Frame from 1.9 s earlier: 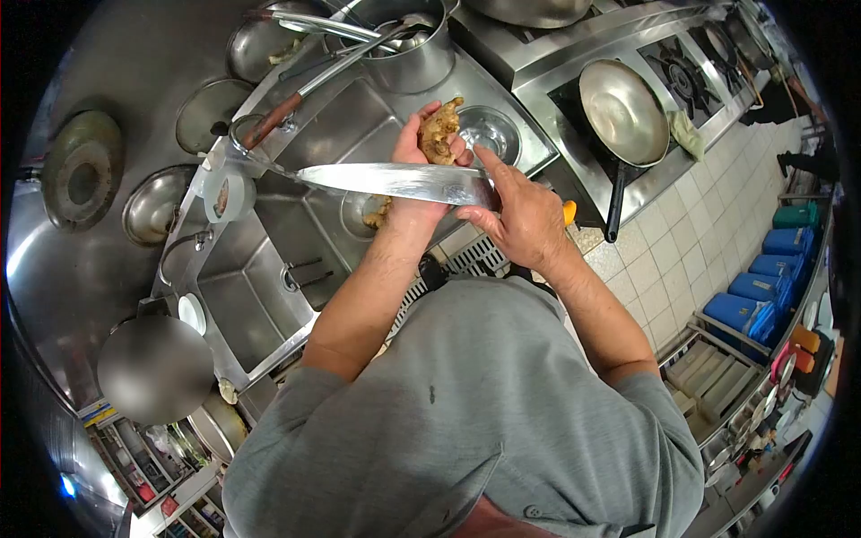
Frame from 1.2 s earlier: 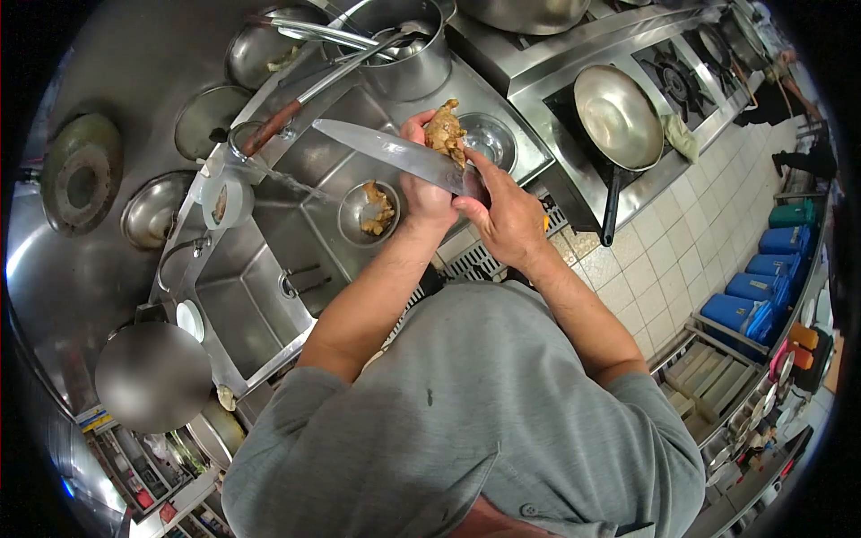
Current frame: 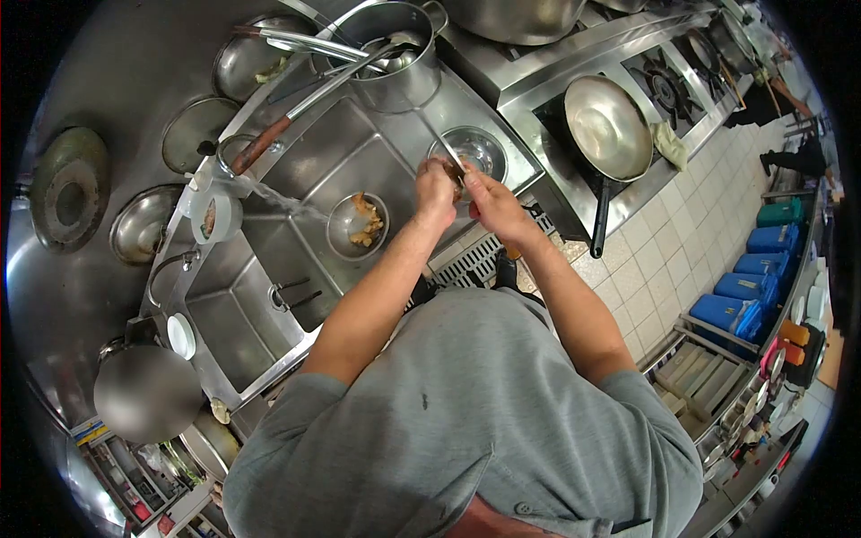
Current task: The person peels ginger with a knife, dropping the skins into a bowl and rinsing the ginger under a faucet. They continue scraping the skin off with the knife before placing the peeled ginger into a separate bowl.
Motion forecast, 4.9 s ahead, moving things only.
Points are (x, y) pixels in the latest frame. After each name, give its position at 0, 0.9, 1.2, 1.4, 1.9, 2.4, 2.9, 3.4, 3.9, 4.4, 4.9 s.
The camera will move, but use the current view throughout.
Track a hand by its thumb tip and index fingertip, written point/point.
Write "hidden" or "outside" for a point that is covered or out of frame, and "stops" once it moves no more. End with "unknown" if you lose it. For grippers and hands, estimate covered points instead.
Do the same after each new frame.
large knife with orange handle: (460, 167) (453, 165) (461, 169) (462, 173) (469, 178) (468, 182) (459, 177) (464, 177) (481, 170) (477, 153) (453, 196)
piece of ginger root: (448, 172) (419, 167) (421, 174) (416, 174) (431, 177) (431, 177) (432, 177) (433, 178) (434, 178) (437, 160) (460, 177)
left hand: (438, 153)/(450, 153) (416, 156)/(429, 142) (448, 172)/(435, 151) (438, 166)/(436, 156) (455, 165)/(453, 157) (463, 172)/(464, 172) (451, 155)/(454, 162) (473, 156)/(476, 167) (431, 160)/(429, 149) (461, 162)/(436, 149) (467, 186)/(460, 170)
right hand: (469, 172)/(457, 167) (471, 182)/(470, 196) (476, 192)/(475, 203) (478, 197)/(478, 208) (482, 199)/(485, 216) (478, 197)/(483, 214) (468, 189)/(475, 207) (466, 185)/(470, 204) (487, 186)/(484, 166) (484, 176)/(482, 170) (486, 212)/(480, 183)

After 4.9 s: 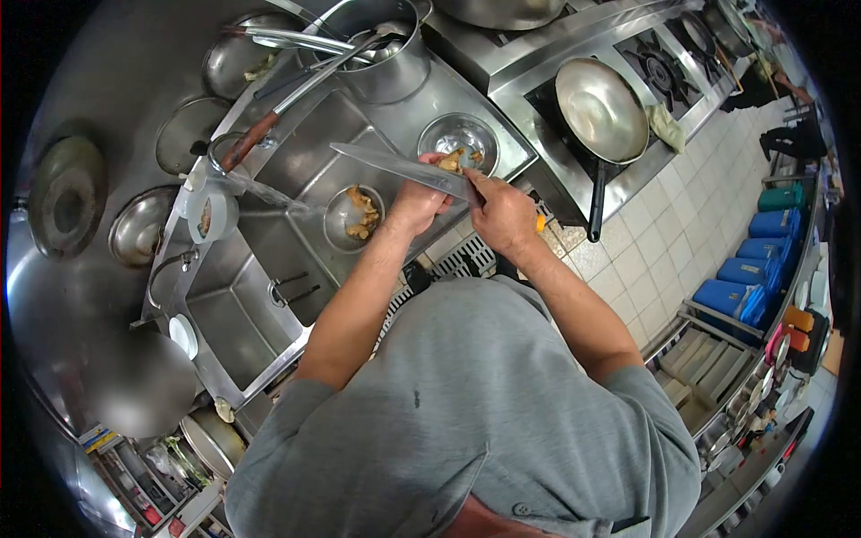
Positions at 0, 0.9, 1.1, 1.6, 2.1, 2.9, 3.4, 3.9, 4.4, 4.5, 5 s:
large knife with orange handle: (443, 182) (493, 174) (500, 165) (426, 193) (494, 169) (430, 174) (433, 187) (490, 166) (444, 177) (478, 174) (470, 173)
piece of ginger root: (449, 163) (420, 171) (408, 172) (428, 167) (422, 176) (439, 153) (433, 161) (426, 168) (439, 163) (427, 175) (436, 176)
left hand: (456, 171)/(450, 155) (432, 174)/(435, 160) (410, 153)/(425, 148) (404, 148)/(426, 159) (405, 146)/(429, 163) (408, 149)/(433, 141) (412, 157)/(427, 155) (405, 156)/(417, 158) (423, 159)/(429, 161) (411, 164)/(420, 167) (418, 158)/(427, 156)
right hand: (477, 196)/(469, 167) (521, 193)/(510, 172) (518, 186)/(513, 166) (468, 208)/(456, 167) (520, 186)/(512, 159) (474, 199)/(464, 148) (477, 205)/(462, 158) (520, 184)/(511, 158) (481, 195)/(470, 157) (500, 190)/(490, 158) (493, 193)/(485, 157)

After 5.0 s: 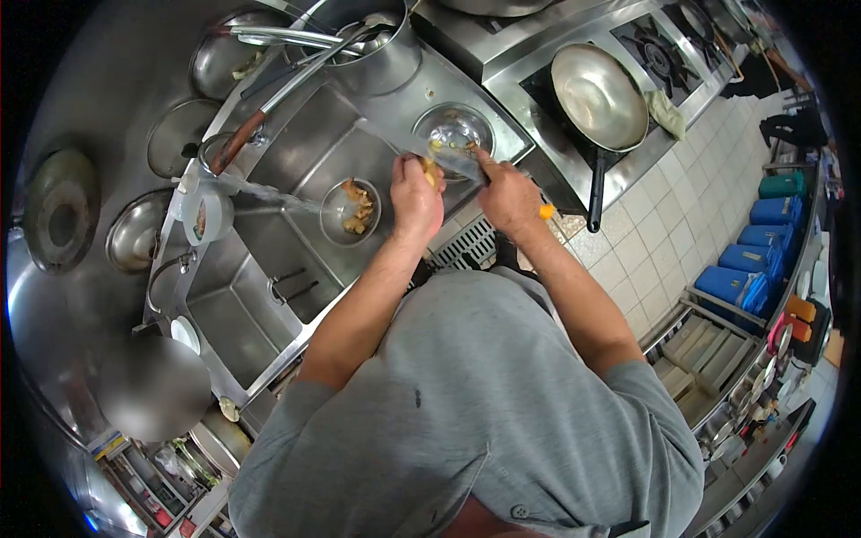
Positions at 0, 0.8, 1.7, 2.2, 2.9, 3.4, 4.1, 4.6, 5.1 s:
large knife with orange handle: (464, 165) (447, 172) (466, 144) (431, 196) (469, 154) (475, 151) (426, 199) (423, 197) (471, 167)
piece of ginger root: (429, 169) (431, 192) (442, 180) (427, 160) (431, 171) (433, 172) (425, 167) (427, 168) (419, 172)
left hand: (410, 152)/(419, 149) (412, 151)/(435, 160) (425, 161)/(437, 151) (403, 147)/(426, 144) (412, 145)/(434, 156) (412, 148)/(438, 154) (401, 143)/(420, 153) (402, 152)/(432, 150) (396, 152)/(407, 153)
right hand: (489, 185)/(479, 149) (491, 187)/(479, 149) (461, 167)/(456, 166) (475, 205)/(463, 164) (502, 176)/(495, 142) (505, 175)/(500, 143) (469, 209)/(455, 166) (463, 207)/(452, 163) (505, 187)/(494, 154)

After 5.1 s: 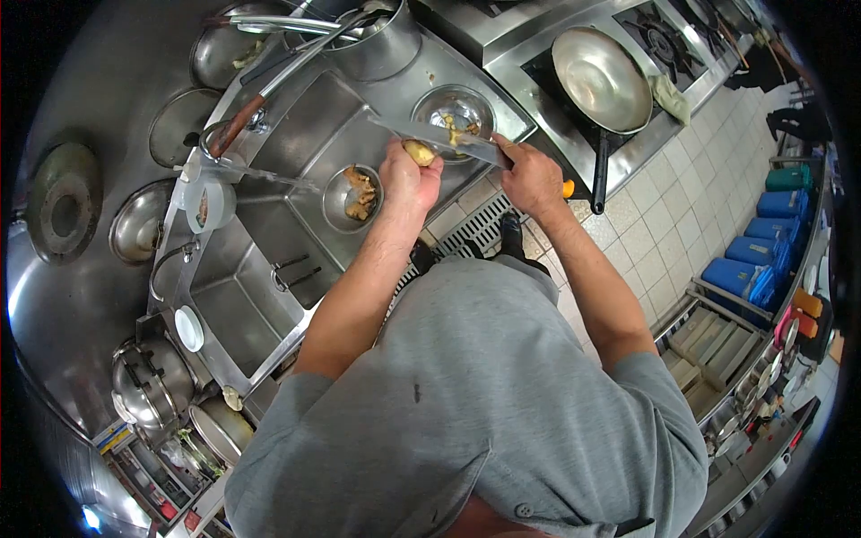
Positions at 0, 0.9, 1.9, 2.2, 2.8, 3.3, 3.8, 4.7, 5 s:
large knife with orange handle: (471, 145) (426, 163) (431, 159) (431, 158) (433, 153) (435, 155) (434, 155) (423, 174) (426, 175)
piece of ginger root: (418, 152) (431, 139) (429, 133) (429, 133) (435, 133) (437, 135) (433, 135) (425, 141) (424, 143)
left hand: (395, 132)/(405, 133) (405, 116)/(420, 121) (411, 111)/(431, 116) (407, 112)/(428, 117) (418, 114)/(435, 116) (422, 117)/(435, 118) (419, 116)/(430, 117) stops
right hand: (506, 165)/(494, 132) (473, 169)/(455, 134) (474, 170)/(457, 131) (473, 170)/(457, 130) (473, 162)/(461, 133) (474, 162)/(462, 133) (476, 167)/(460, 133) (468, 174)/(446, 134) (473, 174)/(449, 134)

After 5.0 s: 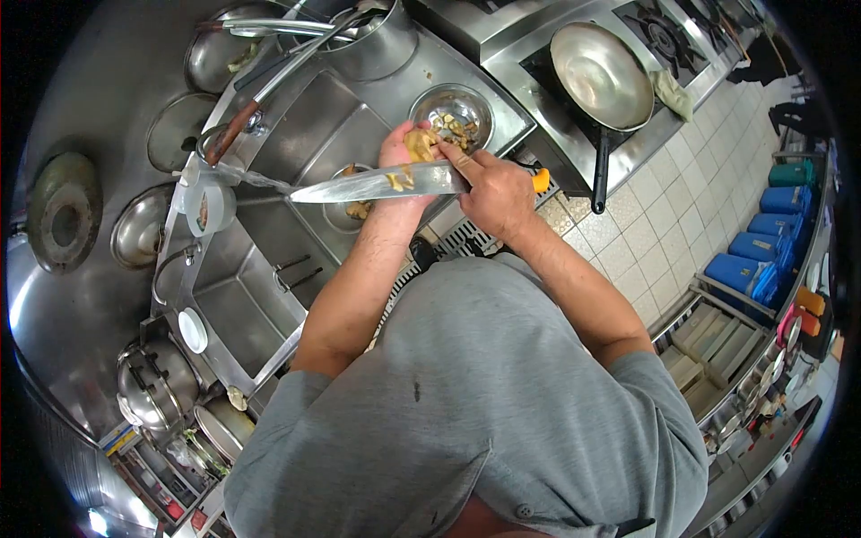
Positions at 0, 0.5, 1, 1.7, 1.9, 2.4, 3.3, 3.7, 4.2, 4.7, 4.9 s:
large knife with orange handle: (422, 179) (421, 175) (429, 169) (466, 137) (448, 149) (461, 131) (472, 125) (441, 155) (445, 145) (479, 119) (457, 127)
piece of ginger root: (420, 145) (421, 143) (417, 142) (408, 147) (416, 132) (432, 150) (423, 141) (439, 132) (432, 155) (413, 145) (413, 142)
left hand: (408, 118)/(426, 120) (406, 120)/(422, 120) (402, 119)/(418, 121) (394, 116)/(407, 119) (403, 110)/(418, 107) (421, 113)/(437, 115) (413, 115)/(430, 115) (426, 115)/(445, 113) (416, 115)/(431, 117) (404, 114)/(421, 120) (406, 117)/(423, 117)
right hand: (470, 177)/(444, 137) (471, 182)/(446, 140) (474, 174)/(457, 138) (496, 151)/(487, 126) (477, 155)/(465, 128) (497, 151)/(486, 116) (508, 145)/(498, 117) (483, 170)/(469, 130) (489, 161)/(476, 126) (511, 147)/(501, 116) (494, 154)/(481, 123)

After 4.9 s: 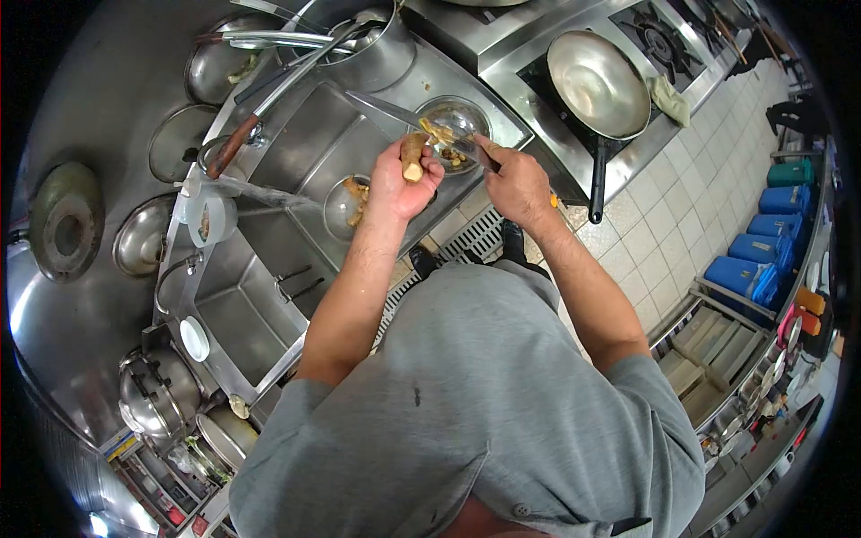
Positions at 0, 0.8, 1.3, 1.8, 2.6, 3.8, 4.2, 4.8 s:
large knife with orange handle: (455, 141) (490, 150) (568, 174) (412, 217) (403, 193) (483, 126) (461, 126) (444, 122)
piece of ginger root: (412, 156) (472, 196) (440, 173) (396, 153) (392, 165) (383, 178) (274, 175) (372, 181)
left hand: (404, 131)/(421, 131) (482, 199)/(486, 138) (458, 150)/(456, 135) (365, 112)/(398, 117) (374, 149)/(397, 136) (366, 170)/(373, 157) (258, 159)/(256, 158) (361, 145)/(372, 153)
right hand: (491, 167)/(478, 136) (509, 171)/(523, 122) (590, 201)/(606, 155) (470, 216)/(450, 175) (447, 208)/(433, 167) (520, 140)/(506, 118) (481, 153)/(477, 144) (469, 149)/(465, 130)

